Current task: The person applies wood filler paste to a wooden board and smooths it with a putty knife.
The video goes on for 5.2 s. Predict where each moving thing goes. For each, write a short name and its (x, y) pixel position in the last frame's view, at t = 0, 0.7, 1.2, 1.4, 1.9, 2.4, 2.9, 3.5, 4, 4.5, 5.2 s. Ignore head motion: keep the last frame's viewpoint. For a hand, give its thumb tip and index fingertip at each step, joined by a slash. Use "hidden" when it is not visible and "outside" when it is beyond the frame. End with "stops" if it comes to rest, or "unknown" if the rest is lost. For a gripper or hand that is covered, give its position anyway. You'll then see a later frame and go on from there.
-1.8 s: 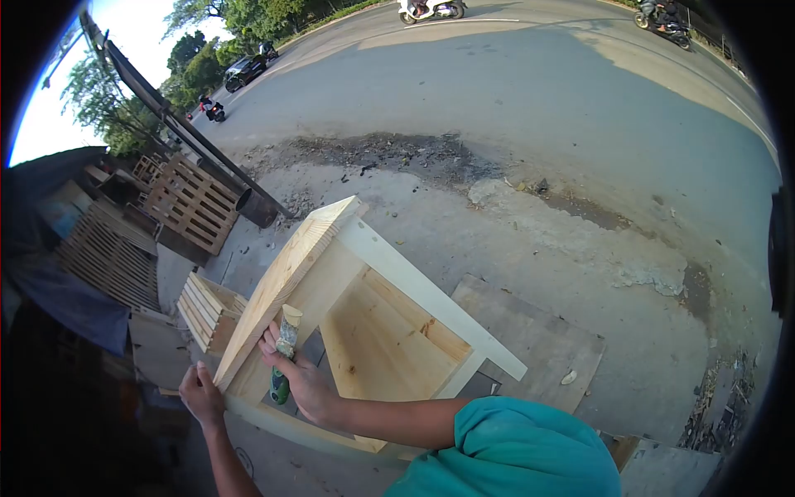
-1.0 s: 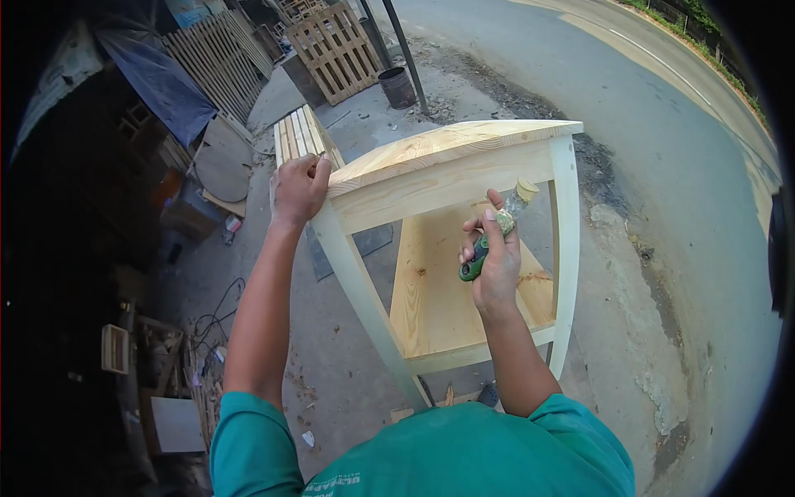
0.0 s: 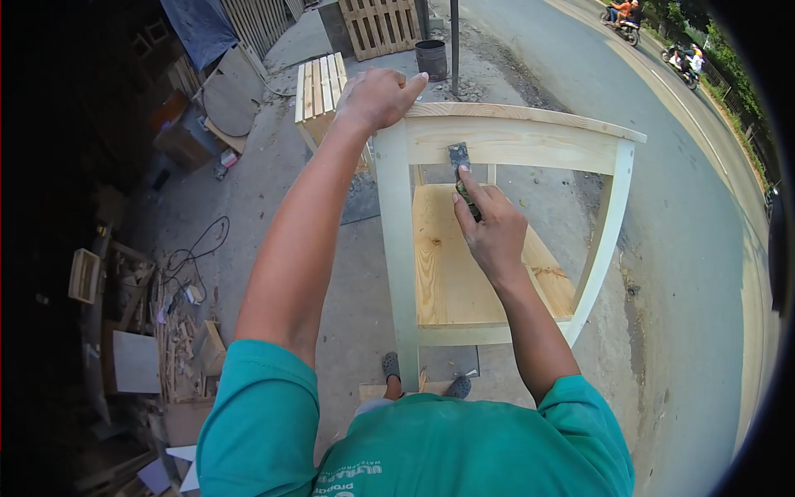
pine side table with shelf: (497, 224) (490, 213) (495, 213) (495, 212) (489, 216) (488, 216) (483, 213) (472, 215) stops
green-handled putty knife: (463, 184) (452, 197) (467, 203) (476, 197) (483, 153) (482, 173) (496, 179) (415, 199) (423, 190) (390, 188) (380, 191)
left hand: (425, 78)/(399, 95) (423, 80)/(403, 97) (422, 78)/(400, 95) (421, 77)/(401, 94) (421, 77)/(400, 96) (421, 77)/(400, 96) (425, 74)/(401, 97) (435, 72)/(415, 98) stops
right hand: (460, 199)/(461, 170) (443, 202)/(447, 175) (461, 203)/(463, 176) (476, 205)/(474, 177) (505, 170)/(481, 153) (500, 194)/(479, 170) (510, 204)/(497, 176) (410, 208)/(413, 178) (415, 193)/(422, 170) (384, 191)/(392, 170) (371, 190)/(376, 166)

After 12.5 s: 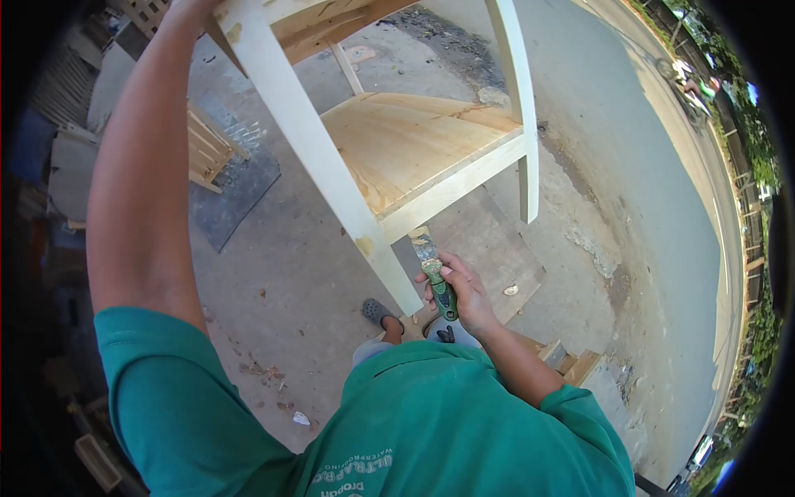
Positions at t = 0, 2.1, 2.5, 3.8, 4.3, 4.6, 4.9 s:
pine side table with shelf: (385, 118) (429, 131) (417, 122) hidden hidden hidden (386, 111)
green-handled putty knife: (432, 270) (607, 476) (617, 404) hidden hidden hidden (437, 225)
right hand: (451, 270)/(432, 254) (614, 474)/(611, 468) (625, 410)/(618, 393) unknown

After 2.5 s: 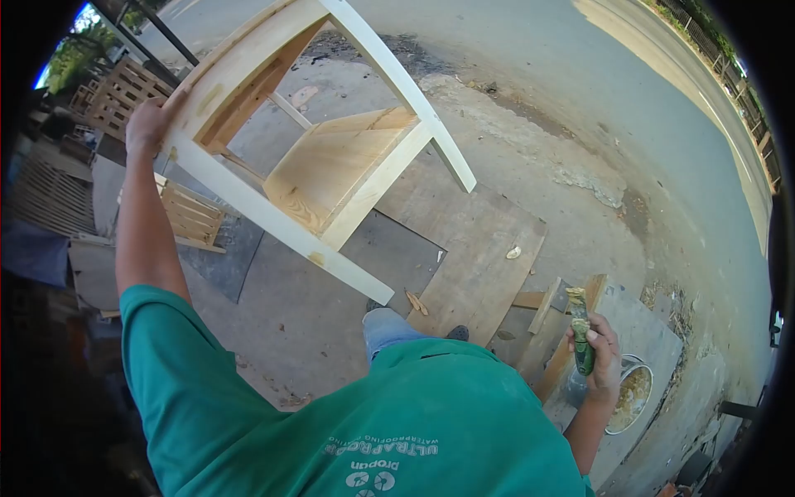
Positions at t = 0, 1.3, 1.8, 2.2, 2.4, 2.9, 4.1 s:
pine side table with shelf: (311, 149) hidden hidden hidden (277, 155) (280, 153) (282, 148)
green-handled putty knife: (580, 328) hidden hidden hidden (341, 217) (356, 202) (380, 176)

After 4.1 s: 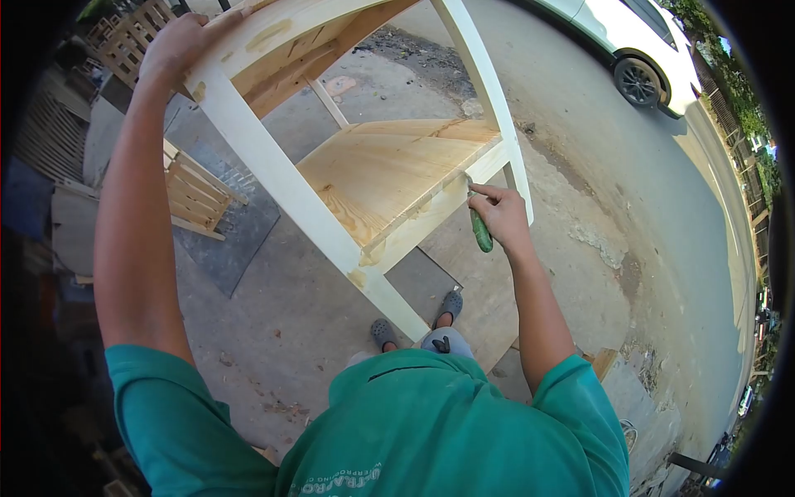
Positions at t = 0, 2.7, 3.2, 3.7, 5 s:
pine side table with shelf: (366, 143) hidden (358, 143) (377, 137) (380, 128)
green-handled putty knife: (477, 214) hidden (400, 312) (490, 197) (496, 187)

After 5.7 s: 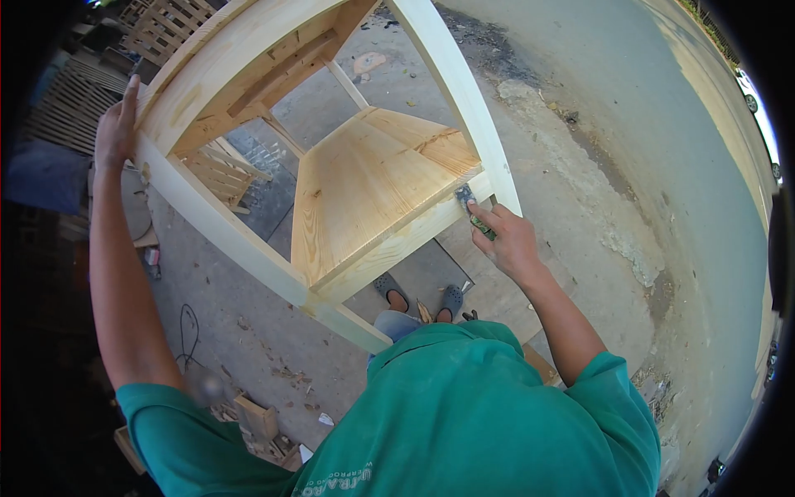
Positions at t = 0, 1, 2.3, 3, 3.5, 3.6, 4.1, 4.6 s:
pine side table with shelf: (329, 162) (331, 151) (330, 144) (346, 143) stops
green-handled putty knife: (478, 219) (504, 206) (509, 172) (534, 175) (531, 191) (522, 183) (525, 178) (522, 183)
left hand: (134, 84)/(132, 105) (127, 97)/(130, 83) (129, 105)/(132, 85) (135, 96)/(139, 95) (135, 85)/(132, 117) stops
right hand: (476, 233)/(471, 207) (505, 217)/(497, 193) (525, 188)/(505, 178) (547, 193)/(532, 177) (528, 203)/(530, 181) (525, 200)/(523, 177) (533, 199)/(518, 177) (534, 204)/(519, 183)

